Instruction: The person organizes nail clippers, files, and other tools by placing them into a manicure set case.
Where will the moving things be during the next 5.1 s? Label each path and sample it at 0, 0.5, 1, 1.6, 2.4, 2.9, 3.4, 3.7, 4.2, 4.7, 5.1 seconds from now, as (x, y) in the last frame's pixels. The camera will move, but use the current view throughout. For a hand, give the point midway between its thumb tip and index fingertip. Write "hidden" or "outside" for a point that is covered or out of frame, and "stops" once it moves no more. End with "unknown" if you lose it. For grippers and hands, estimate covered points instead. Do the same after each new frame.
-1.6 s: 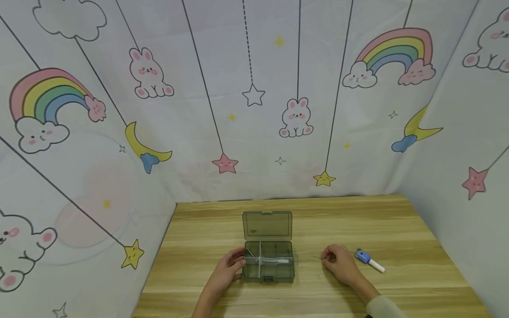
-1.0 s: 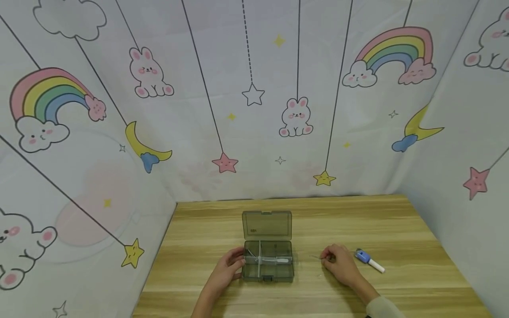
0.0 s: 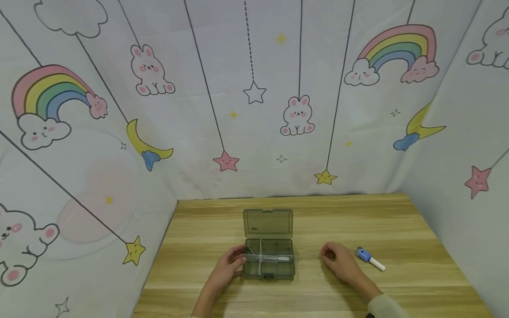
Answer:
thin metal manicure tool: (318, 255) (308, 248) (292, 244) (278, 243) (273, 246) (273, 247) (273, 248) (274, 252) stops
right hand: (315, 254) (305, 248) (289, 243) (275, 243) (271, 246) (271, 247) (270, 247) (271, 246) (284, 245) (300, 248) (308, 254)

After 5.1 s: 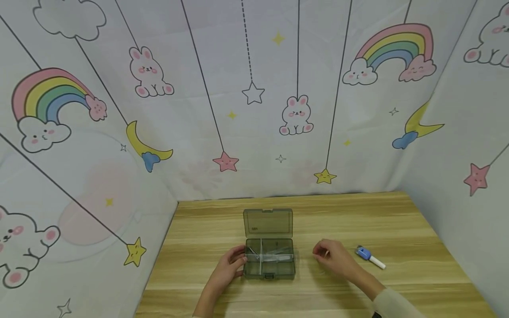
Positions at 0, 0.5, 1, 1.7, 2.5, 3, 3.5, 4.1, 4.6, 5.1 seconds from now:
right hand: (308, 253) (313, 264) (313, 271) (314, 273) (313, 269) (299, 263) (277, 260) (256, 259) (249, 261) (248, 263)

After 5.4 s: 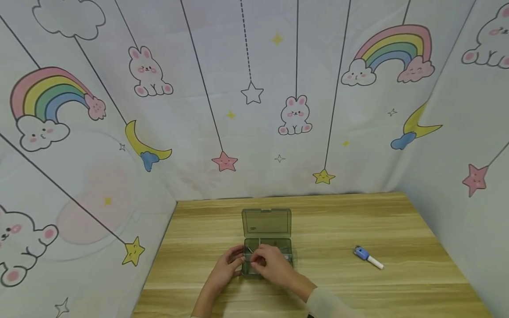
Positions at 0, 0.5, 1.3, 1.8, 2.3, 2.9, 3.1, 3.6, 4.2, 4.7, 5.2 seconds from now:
blue and white nail clipper: (367, 256) (367, 256) (367, 256) (367, 256) (367, 256) (366, 256) (366, 256) (362, 256) (327, 253) (308, 254) (287, 257)
right hand: (247, 262) (269, 259) (308, 250) (326, 247) (347, 243) (355, 252) (355, 252) (350, 253) (316, 249) (296, 251) (277, 256)

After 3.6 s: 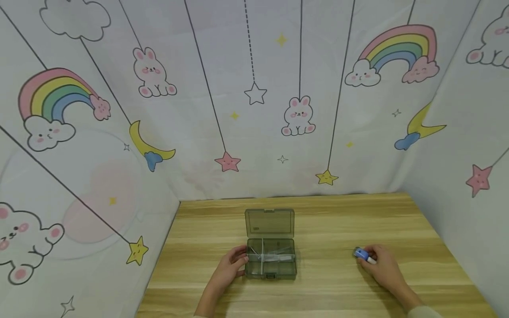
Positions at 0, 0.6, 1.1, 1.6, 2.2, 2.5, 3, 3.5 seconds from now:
blue and white nail clipper: (366, 256) (332, 254) (312, 254) (291, 257) (278, 261) stops
right hand: (354, 254) (319, 250) (300, 252) (280, 256) (269, 260) stops

